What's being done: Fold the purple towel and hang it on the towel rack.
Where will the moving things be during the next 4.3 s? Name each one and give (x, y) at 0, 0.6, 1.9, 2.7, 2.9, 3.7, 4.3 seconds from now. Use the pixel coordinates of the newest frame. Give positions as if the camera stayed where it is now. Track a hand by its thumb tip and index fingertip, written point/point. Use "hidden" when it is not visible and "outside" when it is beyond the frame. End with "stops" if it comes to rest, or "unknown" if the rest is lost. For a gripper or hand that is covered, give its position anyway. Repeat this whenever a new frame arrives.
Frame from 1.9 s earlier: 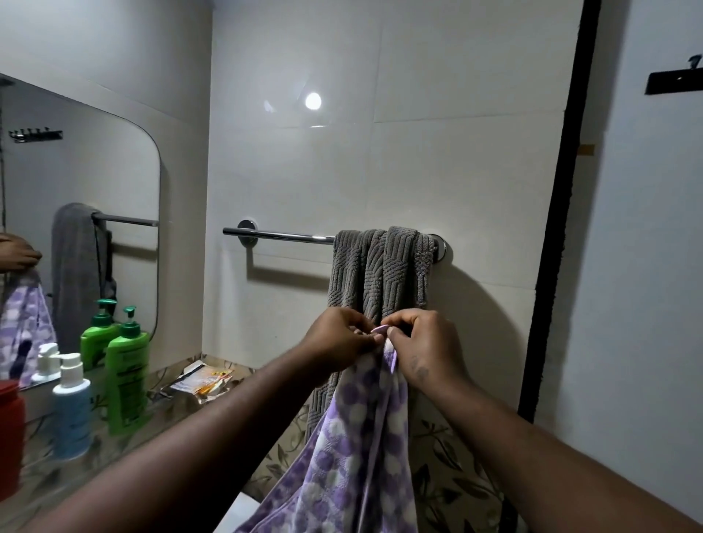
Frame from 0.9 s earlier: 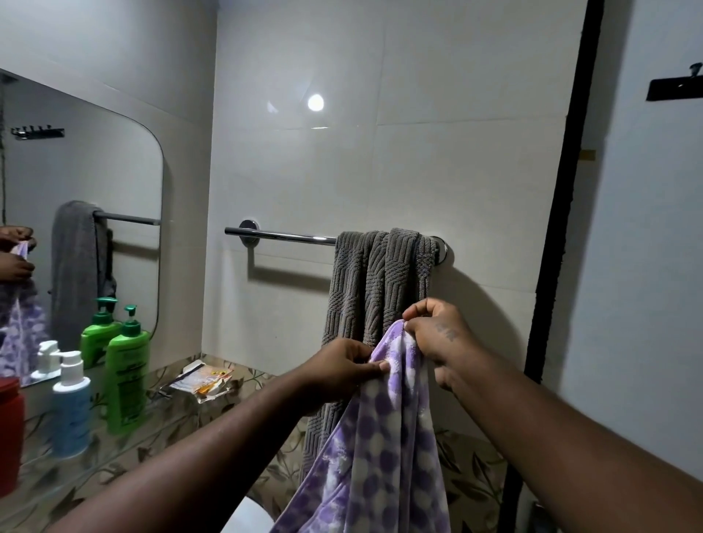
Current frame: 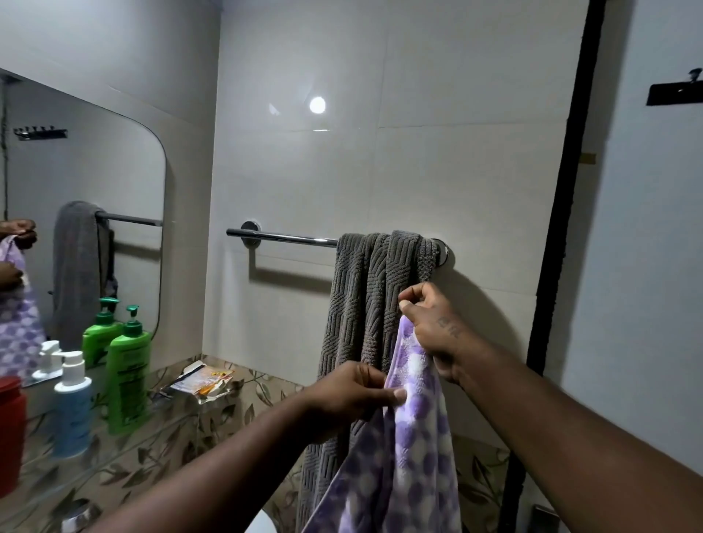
purple polka-dot towel: (409, 453) (383, 450) (397, 449) (381, 464) (385, 463) (381, 457) (380, 450)
left hand: (405, 396)/(400, 411) (384, 351)/(380, 358) (368, 377)/(364, 384) (379, 363)/(360, 375) (389, 376)/(381, 394) (388, 359)/(374, 375) (374, 388)/(355, 403)
right hand: (402, 300)/(399, 298) (380, 340)/(394, 351) (393, 325)/(414, 332) (371, 361)/(366, 371) (372, 350)/(381, 361) (386, 365)/(373, 342) (400, 348)/(393, 347)

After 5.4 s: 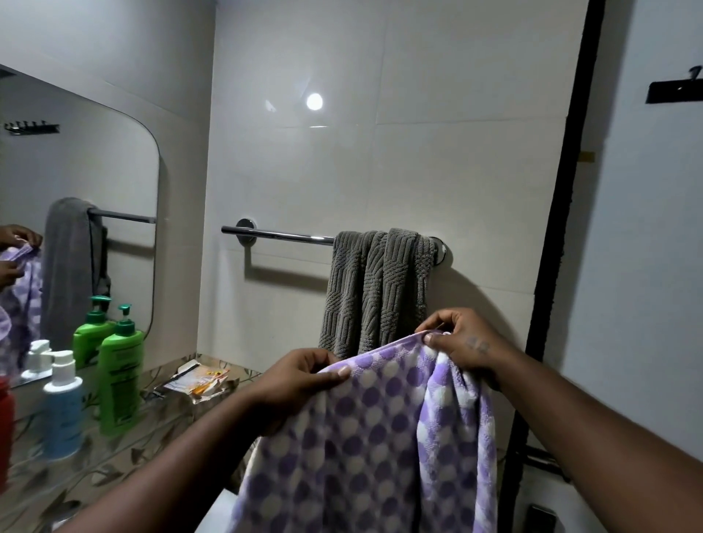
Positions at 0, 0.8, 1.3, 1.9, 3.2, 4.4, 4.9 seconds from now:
purple polka-dot towel: (376, 445) (372, 442) (391, 445) (397, 450) (373, 456) (390, 435) (406, 427)
left hand: (352, 372)/(345, 385) (354, 363)/(340, 372) (341, 378)/(350, 347) (342, 395)/(295, 394) (381, 358)/(387, 351) (416, 353)/(398, 333) (390, 395)/(388, 313)
right hand: (424, 340)/(419, 336) (392, 349)/(386, 344) (418, 344)/(411, 346) (425, 348)/(426, 349) (383, 355)/(383, 349) (420, 318)/(427, 306) (446, 280)/(450, 270)

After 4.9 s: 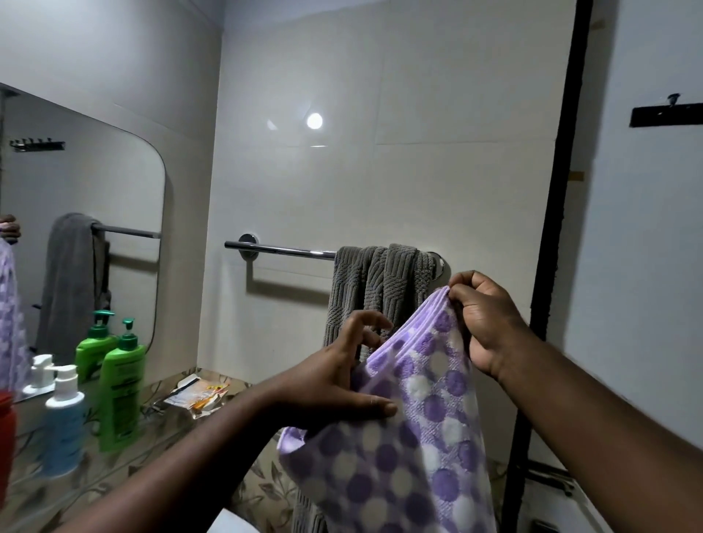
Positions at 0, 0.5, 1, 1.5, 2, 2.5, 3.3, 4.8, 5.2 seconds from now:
purple polka-dot towel: (409, 440) (427, 425) (390, 416) (360, 420) (371, 436) (366, 400) (258, 292) hidden (248, 313)
left hand: (393, 407)/(390, 327) (353, 448)/(359, 429) (294, 323)/(279, 333) (324, 294)/(325, 308) (360, 302)/(371, 323) (395, 324)/(369, 293) (303, 156)/(295, 132) unknown
right hand: (445, 294)/(449, 285) (486, 282)/(487, 269) (494, 297)/(496, 286) (428, 317)/(415, 308) (364, 312)/(364, 302) (392, 297)/(398, 272) (284, 225)/(304, 216) unknown

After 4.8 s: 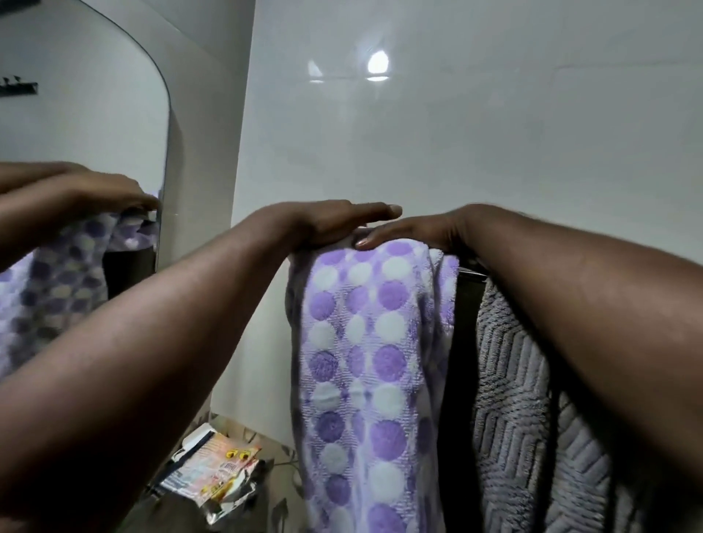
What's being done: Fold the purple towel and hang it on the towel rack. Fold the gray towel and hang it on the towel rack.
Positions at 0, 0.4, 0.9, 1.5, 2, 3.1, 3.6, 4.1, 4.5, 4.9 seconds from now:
purple polka-dot towel: hidden (320, 383) (335, 402) (354, 443) (326, 476) outside stops
gray textured towel: (538, 429) (538, 429) (538, 429) (538, 429) (538, 429) (599, 493) outside outside outside outside

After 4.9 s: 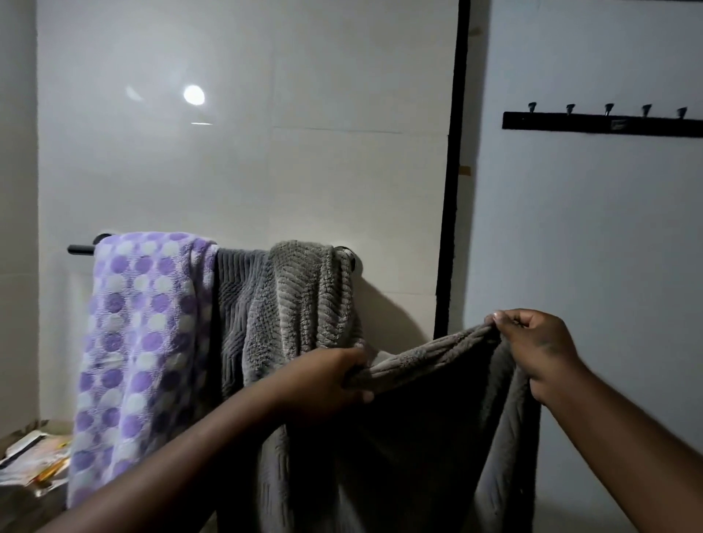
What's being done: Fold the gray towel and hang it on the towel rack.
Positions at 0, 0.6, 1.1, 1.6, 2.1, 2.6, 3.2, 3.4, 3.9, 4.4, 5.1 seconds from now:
gray textured towel: (384, 429) (442, 454) (426, 446) (411, 433) (355, 429) (349, 422) (324, 424) (322, 439) (328, 438) (329, 432) (315, 416)
left hand: (370, 399)/(360, 382) (292, 412)/(295, 417) (349, 354)/(346, 375) (296, 378)/(309, 385) (315, 309)/(302, 315) (361, 278)/(352, 301) (351, 294)/(342, 295) (378, 329)/(371, 334) (370, 331)/(367, 314) (359, 330)/(358, 307) (314, 290)/(296, 309)
right hand: (493, 315)/(487, 325) (494, 309)/(499, 317) (437, 304)/(435, 304) (456, 292)/(454, 292) (414, 317)/(423, 331) (390, 331)/(382, 336) (380, 328)/(382, 333) (360, 301)/(364, 310) (348, 311)/(347, 329) (350, 309)/(351, 321) (350, 329)/(357, 321)

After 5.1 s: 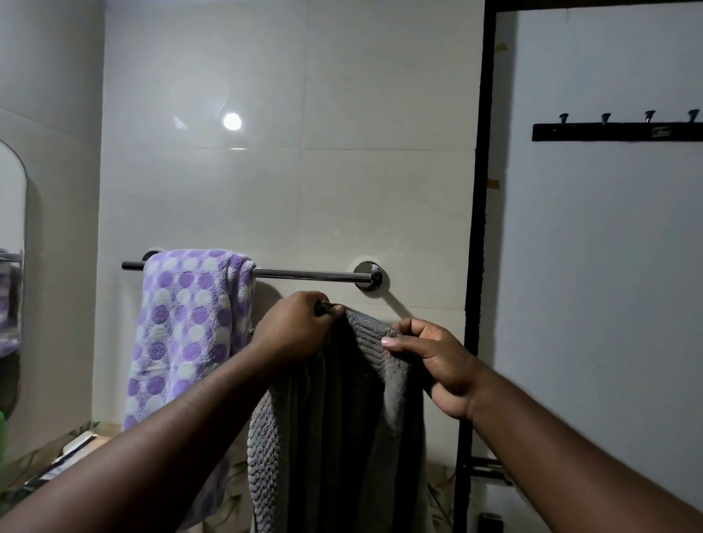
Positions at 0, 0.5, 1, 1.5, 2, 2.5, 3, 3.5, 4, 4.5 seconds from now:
gray textured towel: (343, 431) (350, 450) (351, 436) (342, 439) (363, 449) (358, 445) (358, 440) (342, 440) (349, 452) (346, 448)
left hand: (343, 305)/(325, 323) (384, 357)/(388, 331) (348, 319)/(333, 327) (360, 313)/(346, 328) (371, 326)/(356, 342) (377, 329)/(363, 343) (379, 334)/(365, 345) (370, 324)/(360, 329) (400, 331)/(379, 322) (372, 319)/(366, 315)
right hand: (378, 344)/(384, 336) (369, 331)/(367, 339) (408, 347)/(402, 352) (396, 365)/(393, 362) (384, 357)/(386, 355) (385, 351)/(390, 349) (389, 336)/(395, 339) (398, 340)/(400, 338) (370, 362)/(364, 343) (365, 341)/(362, 337)

